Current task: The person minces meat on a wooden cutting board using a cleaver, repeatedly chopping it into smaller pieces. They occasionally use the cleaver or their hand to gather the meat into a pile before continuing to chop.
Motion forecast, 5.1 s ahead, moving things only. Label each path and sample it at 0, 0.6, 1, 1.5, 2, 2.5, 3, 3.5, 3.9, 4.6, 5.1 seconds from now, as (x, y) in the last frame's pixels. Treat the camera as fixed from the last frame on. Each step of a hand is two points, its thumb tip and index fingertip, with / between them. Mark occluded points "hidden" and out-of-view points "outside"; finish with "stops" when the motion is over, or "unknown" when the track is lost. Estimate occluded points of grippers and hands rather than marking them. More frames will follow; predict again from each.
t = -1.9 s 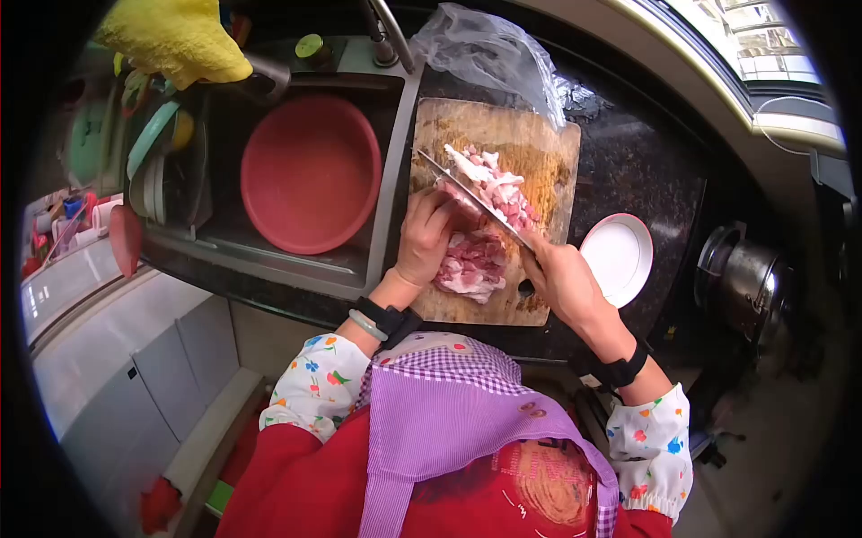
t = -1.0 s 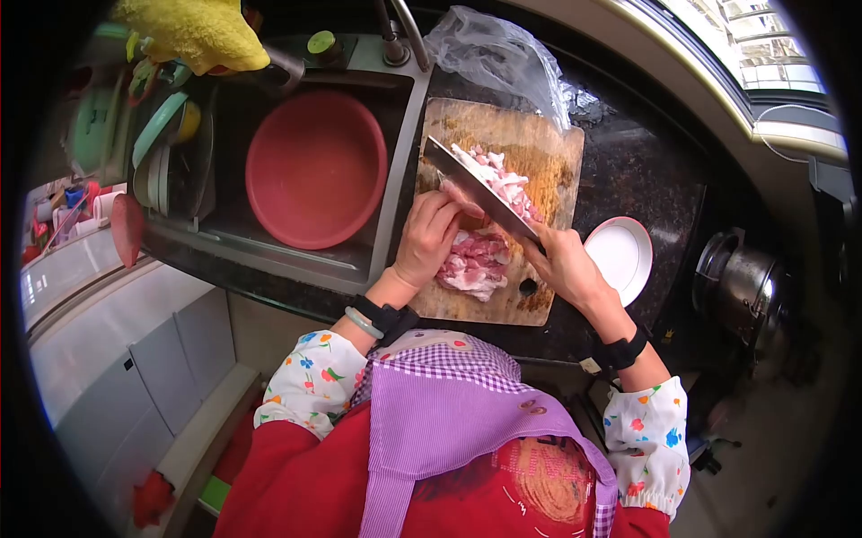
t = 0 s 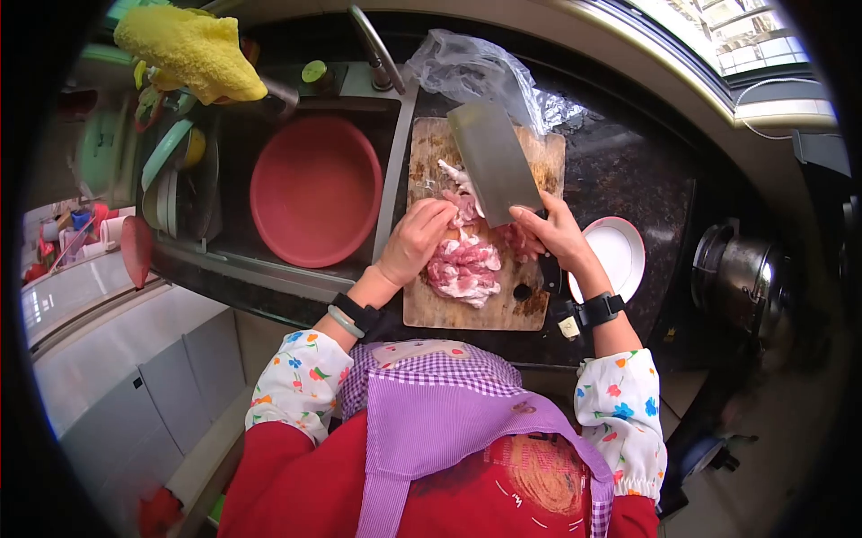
steel cleaver: (498, 168) (553, 203) (524, 225) (538, 229) (529, 233) (519, 236) stops
pile of raw pork: (465, 253) (475, 251) (480, 261) (475, 260) (474, 261) (479, 264) (470, 257) stops
left hand: (441, 224)/(450, 209) (464, 215)/(498, 198) (478, 245)/(469, 221) (500, 214)/(507, 190) (459, 228)/(476, 218) (478, 214)/(476, 183) (452, 200)/(453, 185) (446, 197)/(449, 191) (437, 195)/(434, 169) (454, 214)/(459, 206) (432, 197)/(431, 185)
right hand: (515, 208)/(513, 207) (556, 252)/(551, 247) (541, 284)/(544, 278) (541, 284)/(546, 281) (537, 287)/(542, 265) (536, 299)/(539, 275) (534, 296)/(538, 273) stops

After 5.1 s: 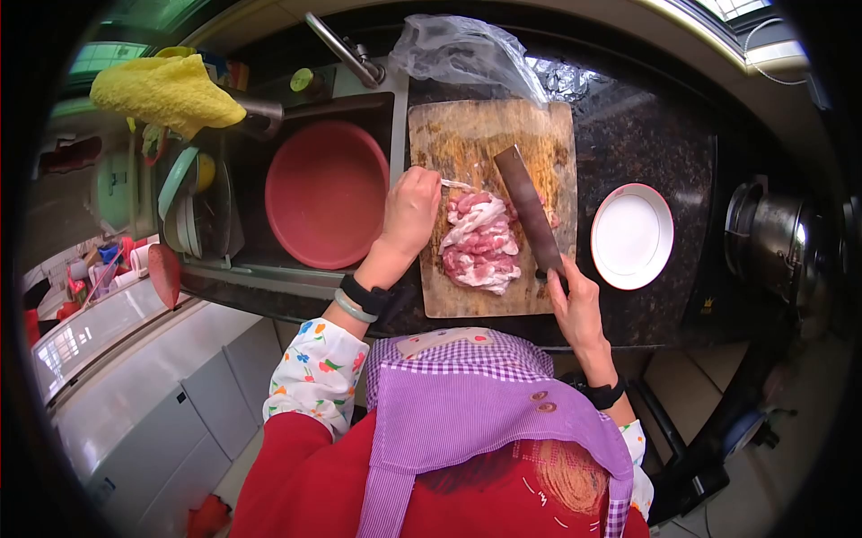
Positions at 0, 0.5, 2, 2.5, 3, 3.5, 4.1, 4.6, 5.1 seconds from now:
steel cleaver: (531, 213) (532, 209) (509, 223) (513, 191) (471, 167) (506, 223) (511, 215) (499, 166) (520, 189)
pile of raw pork: (481, 242) (487, 251) stops
left hand: (438, 185)/(434, 173) (505, 205)/(509, 199) (482, 210)/(484, 196) (490, 217)/(481, 192) (485, 213)/(487, 202) (479, 214)/(479, 200) (479, 216)/(473, 201) (483, 221)/(486, 199) (497, 206)/(498, 188)
right hand: (552, 274)/(552, 250) (552, 274)/(553, 250) (544, 292)/(545, 282) (540, 257)/(539, 247) (509, 228)/(511, 221) (548, 289)/(550, 280) (549, 275)/(550, 267) (519, 221)/(520, 208) (535, 251)/(537, 230)

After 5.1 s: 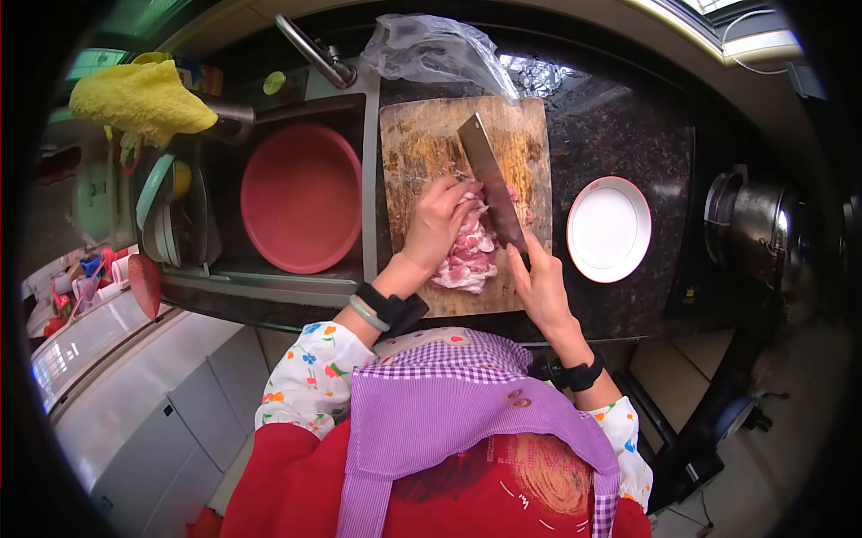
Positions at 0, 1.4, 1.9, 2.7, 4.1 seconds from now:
steel cleaver: (493, 186) (503, 194) (490, 212) (488, 199) (480, 186)
left hand: (470, 204)/(471, 186) (451, 181)/(450, 160) (459, 212)/(462, 200) (459, 211)/(459, 198) (452, 216)/(452, 200)
right hand: (510, 248)/(511, 227) (529, 258)/(530, 247) (526, 278)/(525, 261) (525, 267)/(525, 253) (516, 248)/(517, 239)

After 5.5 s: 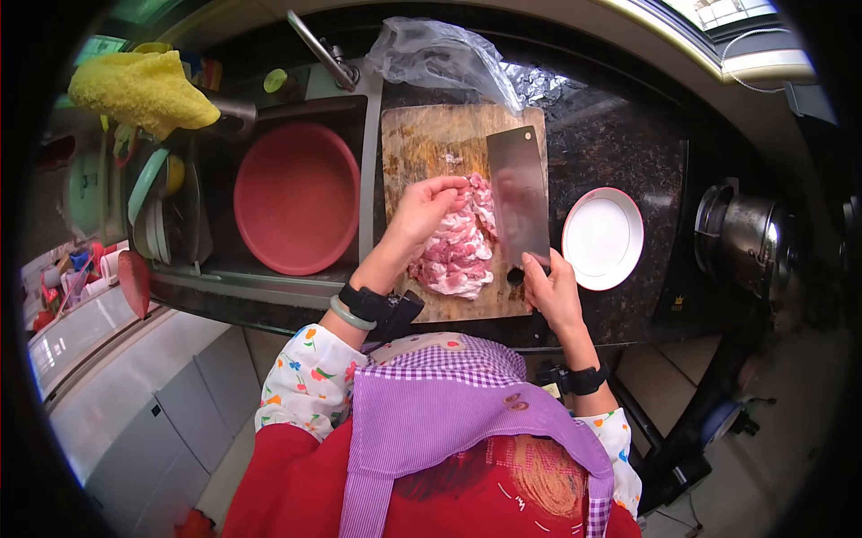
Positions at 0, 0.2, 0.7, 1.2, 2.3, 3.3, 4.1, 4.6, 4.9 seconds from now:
steel cleaver: (520, 200) (521, 204) (513, 216) (519, 216) (518, 221) (513, 223) (488, 218) (486, 174) (483, 225)
pile of raw pork: (459, 242) (462, 250) (460, 254) (459, 239) (470, 247) (459, 245) (474, 249) stops
left hand: (456, 193)/(465, 184) (462, 186)/(477, 178) (455, 172)/(473, 178) (447, 175)/(456, 163) (465, 216)/(478, 189) (460, 205)/(461, 194) (467, 214)/(467, 197) (467, 218)/(469, 202) (450, 221)/(452, 206)
right hand: (523, 257)/(520, 260) (527, 264)/(525, 262) (522, 269)/(519, 275) (527, 263)/(525, 271) (528, 279)/(527, 275) (527, 282)/(527, 278) (514, 281)/(518, 273) (504, 232)/(505, 224) (522, 285)/(526, 278)

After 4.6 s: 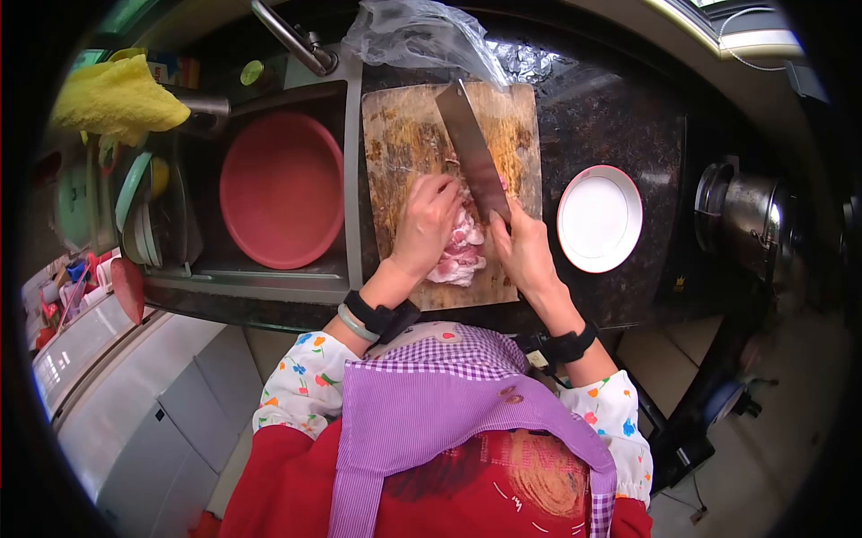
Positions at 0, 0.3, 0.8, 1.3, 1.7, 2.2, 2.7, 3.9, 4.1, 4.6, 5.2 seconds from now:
steel cleaver: (474, 155) (473, 209) (467, 169) (440, 184) (467, 214) (438, 167) (479, 189) (468, 197) (449, 174) (471, 209) (464, 191)
left hand: (455, 202)/(457, 185) (438, 206)/(439, 190) (444, 206)/(442, 189) (444, 212)/(447, 198) (432, 210)/(432, 195) (439, 209)/(441, 196) (440, 194)/(440, 179) (440, 193)/(442, 178) (440, 193)/(445, 179) (434, 204)/(434, 190) (440, 208)/(434, 195)
right hand: (495, 215)/(496, 206) (516, 270)/(520, 263) (496, 231)/(498, 223) (482, 241)/(486, 233) (516, 277)/(521, 271) (479, 219)/(483, 217) (516, 255)/(517, 245) (506, 256)/(513, 251) (484, 233)/(490, 225) (511, 266)/(519, 263) (508, 248)/(511, 245)

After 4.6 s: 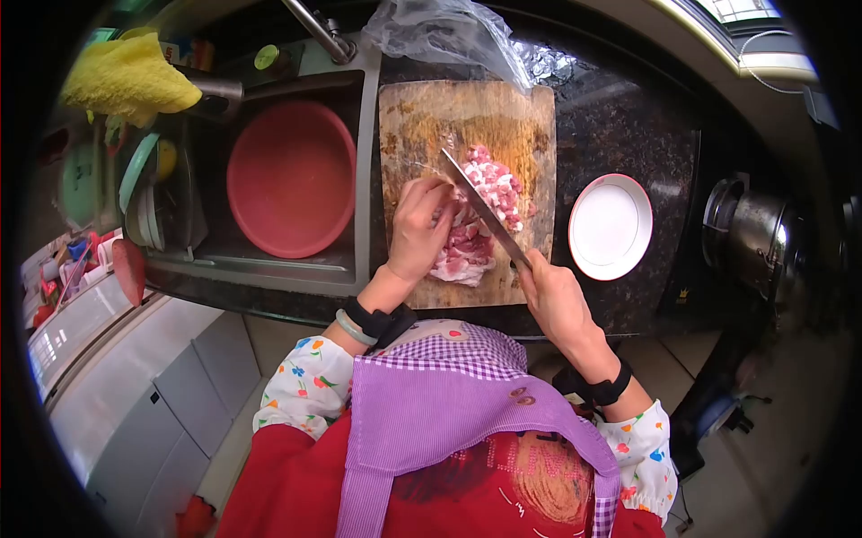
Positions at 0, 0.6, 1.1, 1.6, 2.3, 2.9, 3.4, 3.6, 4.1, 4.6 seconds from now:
steel cleaver: (485, 210) (480, 191) (439, 138) (470, 211) (483, 158) (478, 204) (450, 122) (471, 153) (460, 144) (481, 183)
left hand: (448, 202)/(449, 188) (454, 207)/(449, 193) (456, 215)/(459, 201) (452, 216)/(451, 196) (444, 216)/(444, 193) (441, 203)/(441, 189) (450, 201)/(455, 185) (440, 206)/(438, 184) (461, 205)/(466, 187) (450, 199)/(451, 182)
right hand: (522, 269)/(530, 267) (520, 251)/(524, 248) (473, 192)/(477, 191) (514, 271)/(522, 268) (504, 227)/(505, 216) (515, 273)/(515, 258) (476, 192)/(482, 192) (497, 212)/(501, 209) (481, 206)/(486, 204) (512, 250)/(516, 244)

